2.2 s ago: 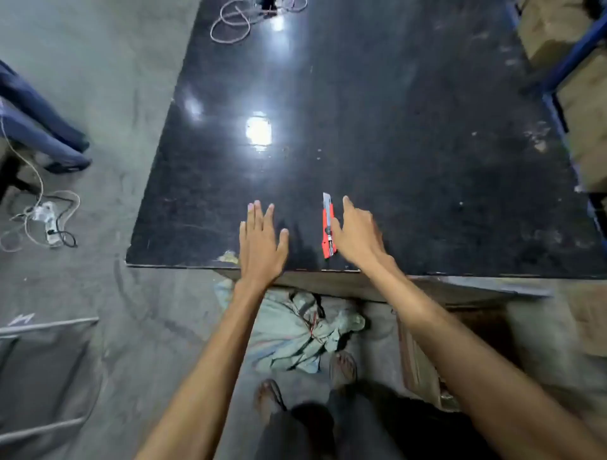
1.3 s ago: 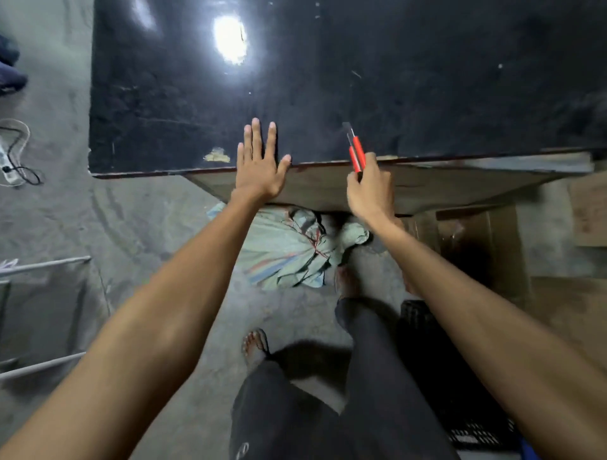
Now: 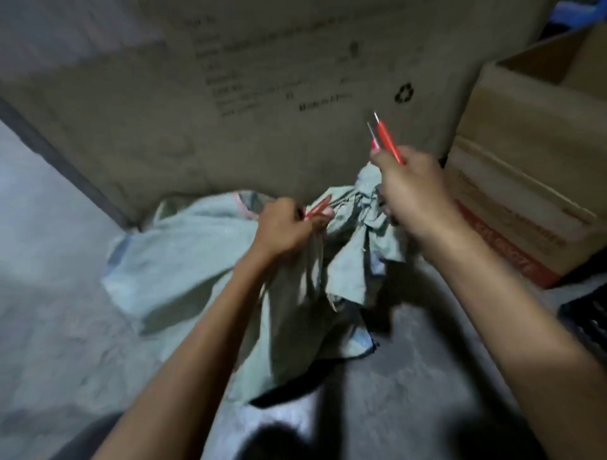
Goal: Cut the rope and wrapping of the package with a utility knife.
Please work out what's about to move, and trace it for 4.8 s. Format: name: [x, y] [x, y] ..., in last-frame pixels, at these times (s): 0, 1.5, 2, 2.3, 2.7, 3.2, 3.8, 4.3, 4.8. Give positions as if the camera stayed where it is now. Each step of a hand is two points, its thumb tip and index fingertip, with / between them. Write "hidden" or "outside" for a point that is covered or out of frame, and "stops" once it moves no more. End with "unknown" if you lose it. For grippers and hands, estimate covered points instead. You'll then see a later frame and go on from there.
red utility knife: [387, 144] [256, 260] [265, 257] [262, 261] [267, 267] [269, 267] [385, 143] [504, 124] [488, 162]
pale green woven bag: [270, 285] [221, 296] [233, 293] [233, 295] [232, 299] [238, 290] [277, 287] [282, 337] [292, 319]
red plastic rope: [318, 208] [183, 208] [192, 206] [197, 207] [204, 213] [214, 213] [251, 217] [247, 213] [240, 208]
left hand: [337, 206]/[299, 234] [196, 162]/[207, 163] [199, 163]/[215, 167] [187, 158]/[207, 174] [202, 173]/[218, 180] [209, 185]/[223, 199] [295, 230]/[263, 204] [360, 293]/[341, 198] [329, 188]/[268, 180]
right hand: [373, 143]/[371, 171] [247, 275]/[252, 228] [256, 276]/[262, 226] [249, 279]/[260, 229] [259, 287]/[265, 248] [258, 277]/[265, 244] [371, 154]/[371, 132] [357, 147]/[446, 121] [389, 156]/[407, 133]

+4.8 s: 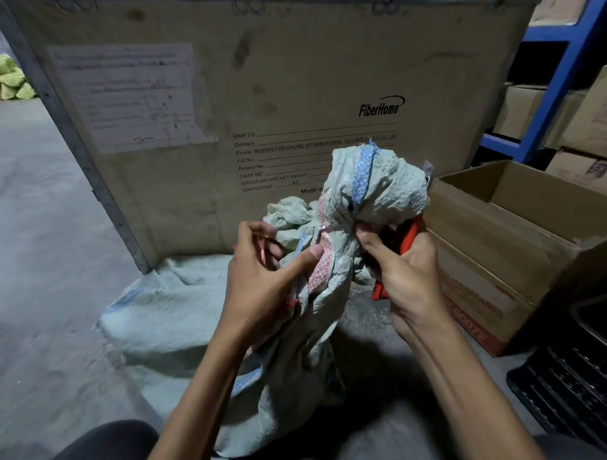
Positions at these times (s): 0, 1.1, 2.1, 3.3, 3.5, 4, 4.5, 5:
red utility knife: [409, 239] [390, 247] [398, 294] [416, 284] [386, 297] [375, 294] [387, 277] [371, 243]
pale green woven bag: [289, 327] [278, 329] [262, 370] [258, 370] [256, 374] [243, 378] [241, 382] [249, 345]
red plastic rope: [264, 251] [271, 325] [287, 363] [284, 367] [280, 372] [263, 383] [244, 387] [249, 334]
left hand: [321, 244]/[283, 236] [321, 269]/[311, 243] [337, 284]/[323, 311] [331, 287]/[305, 308] [332, 284]/[306, 309] [323, 288]/[308, 307] [305, 269]/[290, 296] [253, 223]/[270, 238]
right hand: [357, 230]/[369, 218] [356, 239]/[359, 226] [405, 298]/[385, 283] [423, 287]/[411, 267] [394, 297]/[389, 276] [391, 288]/[369, 271] [403, 280]/[397, 258] [304, 229]/[359, 221]

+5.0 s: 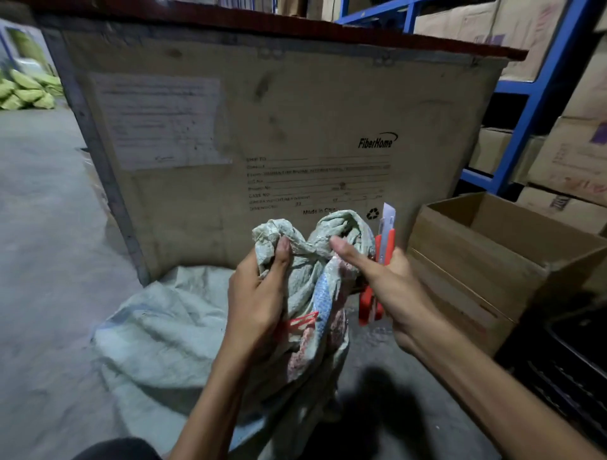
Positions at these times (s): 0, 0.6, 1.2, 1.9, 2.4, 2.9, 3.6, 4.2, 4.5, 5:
red utility knife: [382, 256] [380, 251] [388, 231] [419, 251] [452, 235] [417, 235] [363, 252] [345, 282] [375, 271] [418, 274]
pale green woven bag: [275, 346] [264, 334] [296, 324] [288, 329] [295, 327] [295, 324] [289, 316] [274, 326] [269, 321] [265, 337]
red plastic rope: [299, 322] [227, 269] [199, 365] stops
left hand: [283, 236]/[291, 250] [228, 186]/[212, 220] [337, 261]/[327, 263] [286, 266]/[302, 267] [295, 275]/[307, 284] [311, 248]/[295, 260] [277, 233]/[257, 279] [246, 244]/[257, 275] [240, 240]/[240, 276] [229, 249]/[241, 267]
right hand: [333, 241]/[367, 238] [344, 307]/[331, 264] [335, 258]/[345, 251] [355, 261]/[378, 259] [388, 252]/[419, 248] [358, 258]/[381, 255] [336, 275]/[336, 283] [326, 299]/[322, 297] [351, 285]/[365, 306] [397, 284]/[402, 305]

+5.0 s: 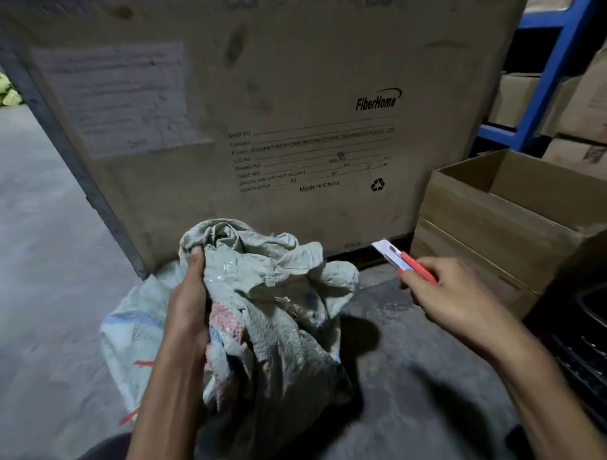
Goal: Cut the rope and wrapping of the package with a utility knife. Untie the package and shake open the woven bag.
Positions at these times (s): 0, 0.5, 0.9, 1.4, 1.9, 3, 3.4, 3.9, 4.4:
red utility knife: [415, 267] [379, 280] [375, 334] outside outside stops
pale green woven bag: [256, 332] [260, 331] [249, 339] [257, 354] [276, 349] [277, 295] [271, 301] [279, 320] [296, 295]
left hand: [208, 240]/[227, 257] [260, 259]/[237, 242] [261, 256]/[239, 241] [288, 267]/[269, 249] [352, 339]/[334, 265] [374, 316]/[329, 276] [216, 238]/[246, 241] [280, 264]/[298, 269] [273, 222]/[270, 260]
right hand: [399, 269]/[406, 291] [376, 285]/[372, 249] [370, 344]/[385, 319] [370, 411]/[381, 408] [365, 211]/[358, 220] [364, 197]/[369, 213] [416, 189]/[410, 198] [347, 207]/[356, 214] [340, 210]/[366, 214]

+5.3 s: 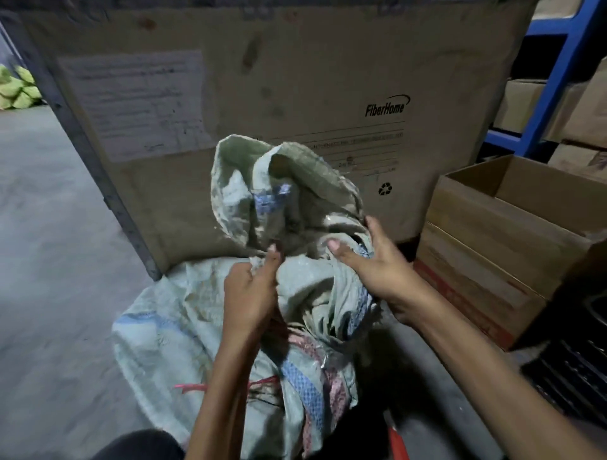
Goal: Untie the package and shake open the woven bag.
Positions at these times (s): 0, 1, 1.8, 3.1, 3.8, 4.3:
pale green woven bag: [280, 318] [276, 317] [282, 325] [309, 171] hidden hidden
left hand: [273, 243]/[271, 272] [249, 281]/[260, 263] [293, 303]/[274, 294] [263, 162]/[282, 160] unknown
right hand: [322, 245]/[354, 215] [377, 239]/[370, 238] [359, 227]/[361, 241] [359, 172]/[337, 228] unknown

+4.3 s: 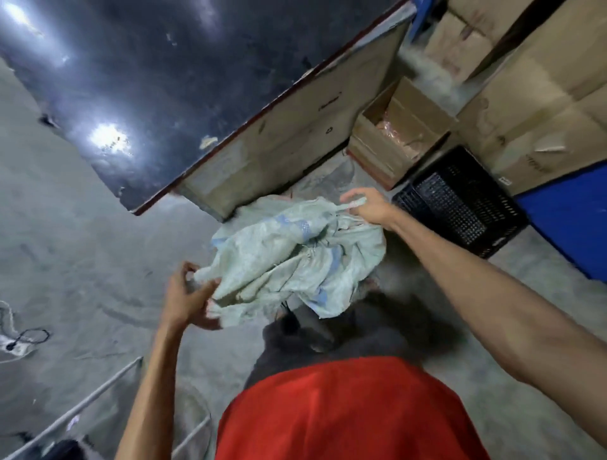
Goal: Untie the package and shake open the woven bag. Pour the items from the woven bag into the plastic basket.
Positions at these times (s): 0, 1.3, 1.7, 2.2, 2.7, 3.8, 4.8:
pale green woven bag: [289, 258] [261, 285] [276, 287] [253, 285] [263, 264] outside [478, 252]
left hand: [219, 286]/[203, 275] [198, 257]/[203, 261] [237, 309]/[234, 322] [207, 292]/[228, 298] [247, 243]/[259, 234] [588, 328]/[605, 355] [465, 194]/[469, 201]
right hand: [346, 214]/[342, 204] [324, 243]/[325, 251] [328, 278]/[326, 287] [294, 276]/[301, 272] [324, 236]/[311, 228] outside [506, 213]/[499, 212]

